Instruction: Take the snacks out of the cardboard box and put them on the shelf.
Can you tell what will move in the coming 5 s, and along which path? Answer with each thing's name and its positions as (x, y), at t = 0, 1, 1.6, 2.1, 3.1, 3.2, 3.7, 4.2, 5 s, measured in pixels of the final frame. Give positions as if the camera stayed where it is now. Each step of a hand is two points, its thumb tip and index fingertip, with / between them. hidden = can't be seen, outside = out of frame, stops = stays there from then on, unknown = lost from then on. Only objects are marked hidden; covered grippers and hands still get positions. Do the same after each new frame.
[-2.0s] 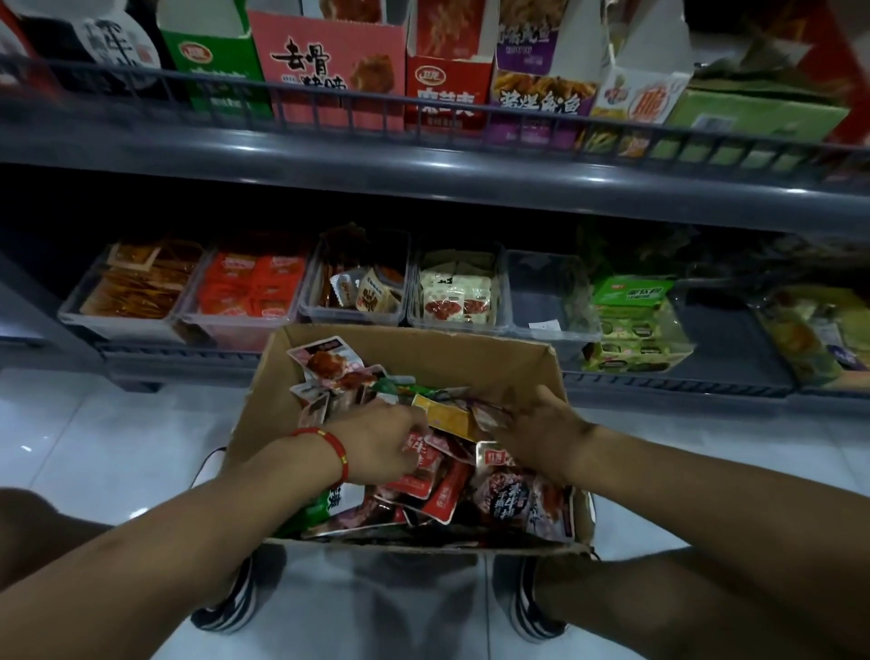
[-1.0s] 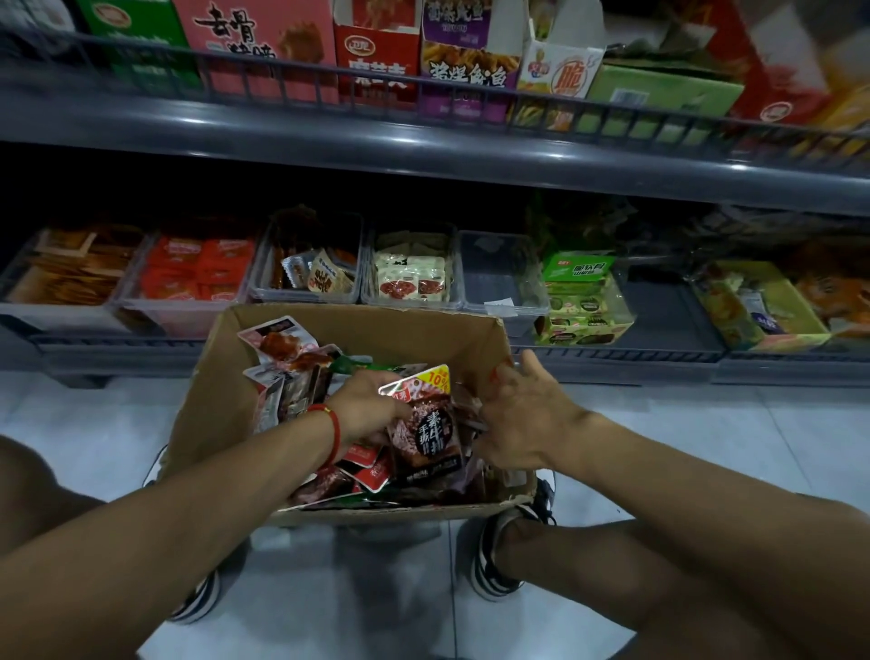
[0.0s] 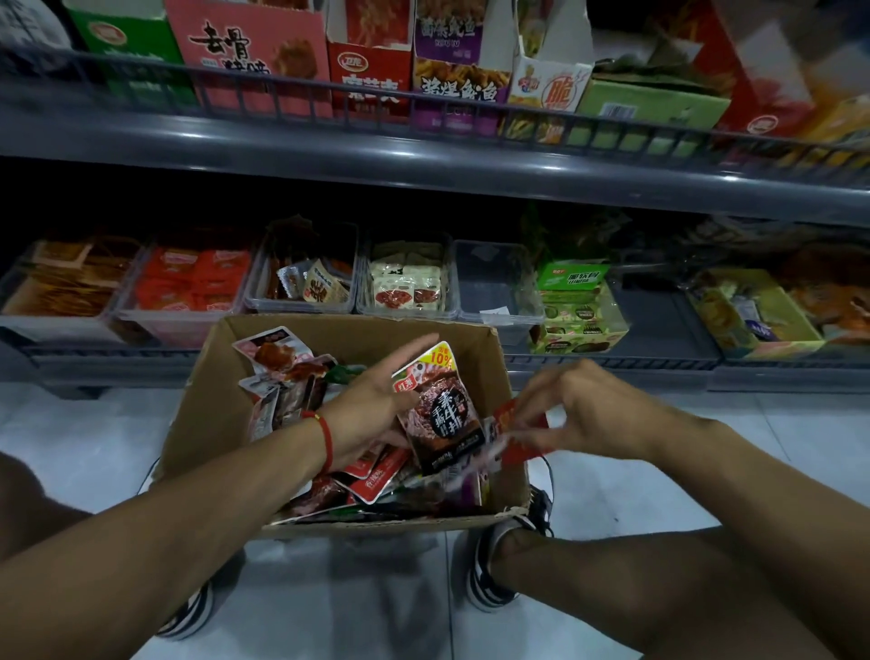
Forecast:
black vegetarian steak packet: (438, 410) (446, 388) (399, 348) (337, 226) (309, 209) (312, 211) (316, 212) (266, 192) (179, 157)
red and white konjac snack packet: (523, 431) (386, 297) (438, 249) outside outside outside outside outside outside
pink and white pork snack packet: (469, 463) (372, 337) (353, 266) (245, 172) (220, 167) (222, 169) (226, 168) (225, 172) outside
left hand: (426, 399)/(449, 332) (368, 284)/(404, 300) (356, 243)/(360, 221) (232, 129)/(239, 121) (198, 120)/(207, 108) (204, 122)/(212, 110) (207, 121)/(217, 114) (215, 138)/(235, 124) (121, 141)/(70, 56)
right hand: (514, 437)/(511, 433) (423, 369)/(408, 354) (459, 252)/(452, 211) outside outside outside outside (244, 255)/(171, 97) outside

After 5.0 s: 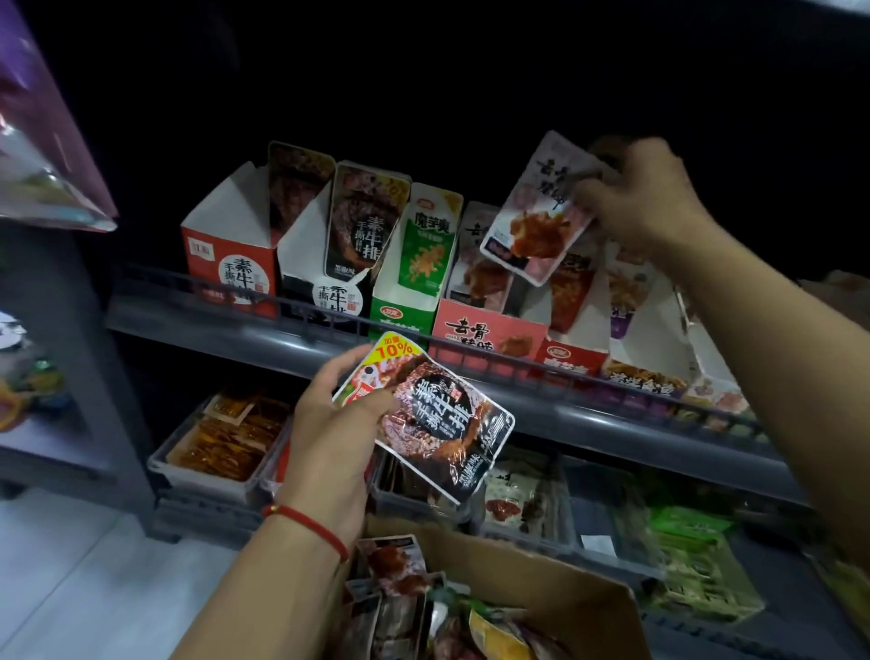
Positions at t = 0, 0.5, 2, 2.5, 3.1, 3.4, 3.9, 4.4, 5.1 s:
black vegetarian steak packet: (428, 415) (426, 417) (431, 420) (429, 418) (422, 383) (412, 400) (386, 157) (369, 229) (357, 227)
pink and white pork snack packet: (546, 208) (488, 262) (489, 258) stops
left hand: (402, 407)/(391, 348) (398, 404)/(386, 348) (400, 408)/(386, 358) (396, 407)/(382, 358) (378, 391)/(366, 337) (379, 385)/(353, 324) (236, 325)/(230, 312) (230, 334)/(234, 316) (277, 355)/(280, 335)
right hand: (571, 179)/(577, 164) (497, 243)/(508, 238) (519, 247)/(514, 231) (525, 251)/(528, 230) (482, 367)/(477, 305) (387, 343)/(369, 304) (421, 129)/(425, 116) (383, 196)/(397, 189) (380, 190)/(382, 172)

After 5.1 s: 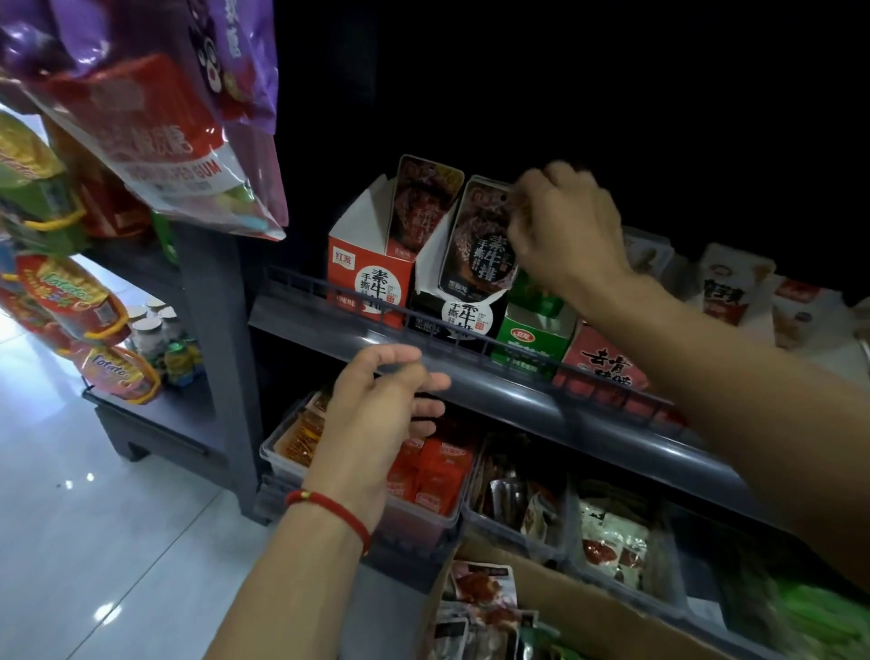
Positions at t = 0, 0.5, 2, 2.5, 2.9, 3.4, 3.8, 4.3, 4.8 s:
pair of red vegetarian steak packets: hidden hidden (619, 574) (633, 541) (561, 418) (443, 224) (422, 152) (414, 215) (416, 214)
left hand: (419, 372)/(422, 352) (545, 619)/(542, 605) (600, 591)/(588, 539) (614, 575)/(602, 517) (538, 429)/(537, 390) (363, 296)/(357, 302) (305, 312)/(290, 297) (303, 319)/(297, 303) (322, 324)/(318, 310)
right hand: (525, 208)/(526, 189) outside/(557, 638) (689, 611)/(684, 559) (715, 579)/(684, 514) (613, 423)/(615, 382) (468, 221)/(471, 197) (420, 127)/(450, 123) (401, 210)/(419, 163) (428, 163)/(427, 147)

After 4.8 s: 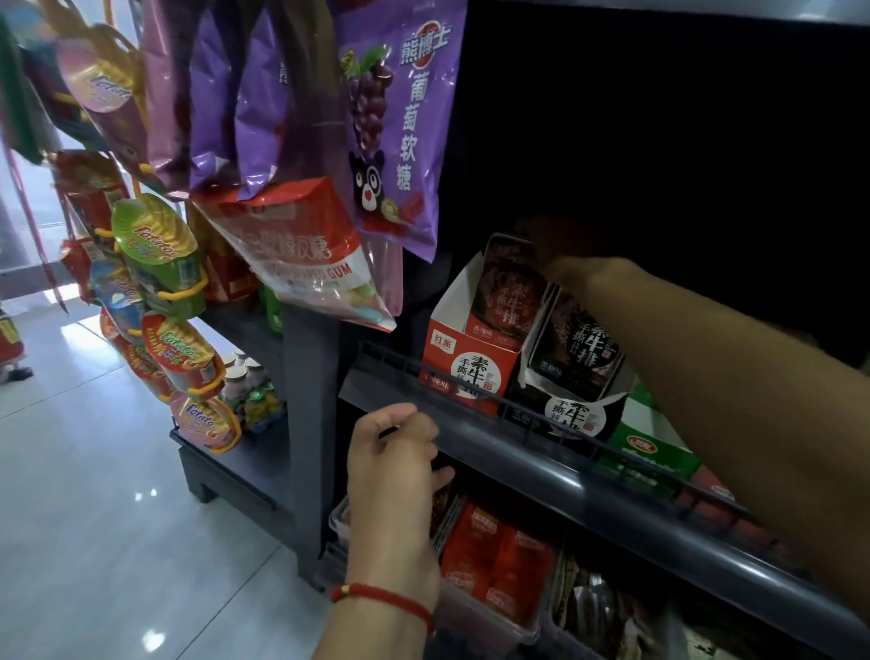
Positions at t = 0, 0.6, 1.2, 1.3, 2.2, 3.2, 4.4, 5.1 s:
left hand: (429, 423)/(424, 407) (548, 553)/(552, 542) outside outside outside outside outside outside
right hand: (526, 240)/(524, 224) (754, 624)/(723, 621) unknown

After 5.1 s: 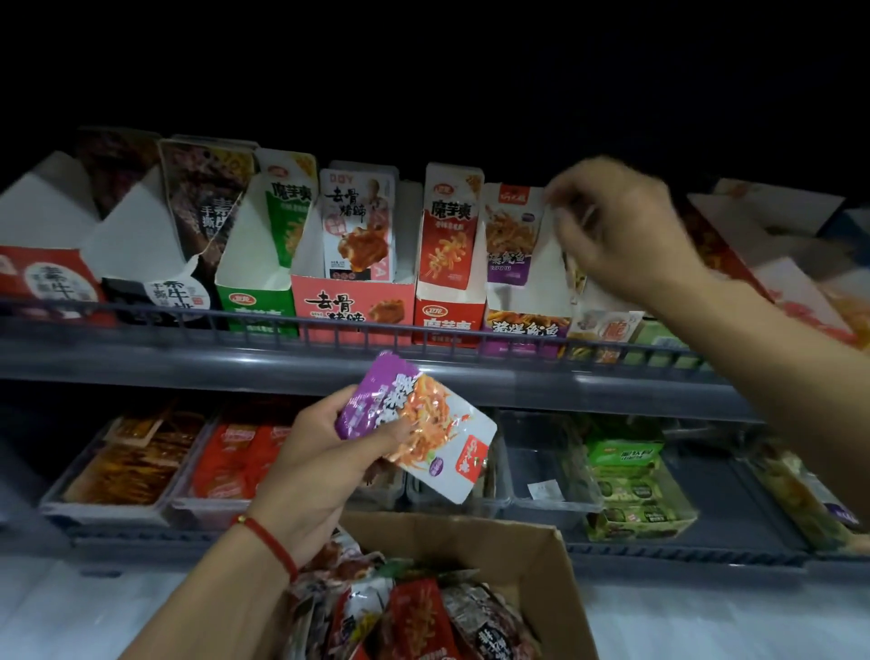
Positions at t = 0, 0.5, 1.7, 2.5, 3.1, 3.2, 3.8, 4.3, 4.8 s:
purple and white squid snack packet: (417, 426) (405, 397) (511, 238) stops
black vegetarian steak packet: (489, 622) (489, 622) (489, 622) (489, 622) (473, 620) (473, 615) (513, 549) (545, 520) (429, 443)
pink and white pork snack packet: hidden hidden hidden hidden hidden hidden (489, 622) (376, 490) (348, 438)
red and white konjac snack packet: (417, 622) (417, 622) (417, 622) (417, 622) (433, 652) (438, 647) hidden hidden hidden
left hand: (411, 431)/(405, 397) (394, 421)/(376, 378) (355, 420)/(346, 385) (406, 545)/(420, 536) outside/(413, 652) outside/(410, 654) (458, 626)/(472, 575) (355, 489)/(370, 466) (373, 486)/(360, 409)
right hand: (558, 209)/(548, 195) (456, 393)/(466, 366) (516, 201)/(519, 187) (449, 480)/(442, 472) (497, 655)/(478, 604) (486, 646)/(475, 603) (521, 579)/(510, 574) (583, 508)/(565, 507) (469, 428)/(457, 424)

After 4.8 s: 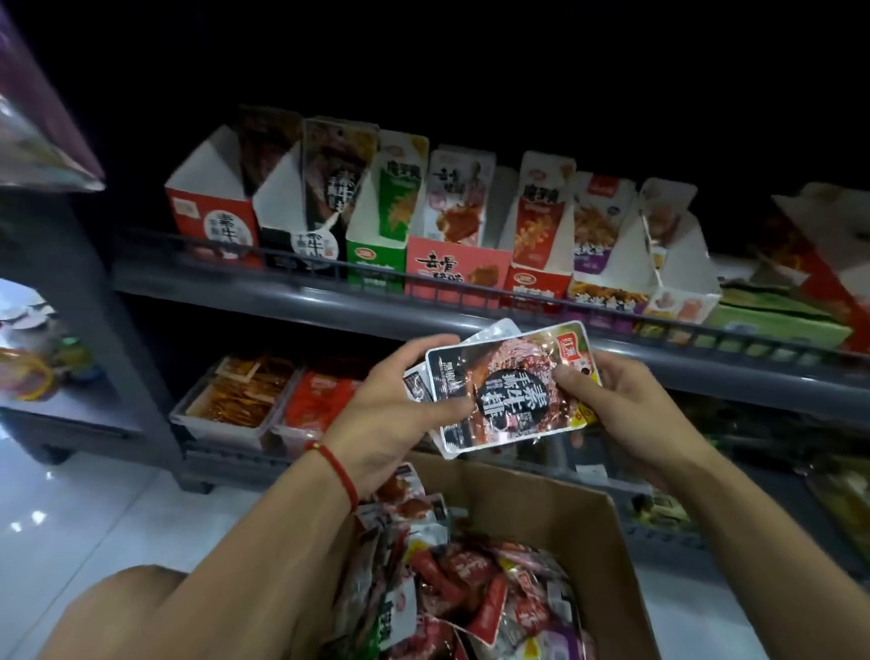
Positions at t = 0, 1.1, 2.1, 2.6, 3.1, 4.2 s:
black vegetarian steak packet: (514, 388) (326, 151) (333, 177) stops
pink and white pork snack packet: (455, 367) (223, 272) (276, 268) (460, 178) (467, 196) (460, 201)
left hand: (475, 408)/(466, 347) (225, 286)/(185, 241) (252, 282)/(262, 264) (317, 308)/(351, 313) (332, 303)/(347, 295) (426, 405)/(435, 408)
right hand: (557, 372)/(543, 372) (322, 101)/(329, 87) (334, 234)/(295, 202) (498, 127)/(504, 131) (493, 146)/(482, 141) (497, 368)/(499, 367)

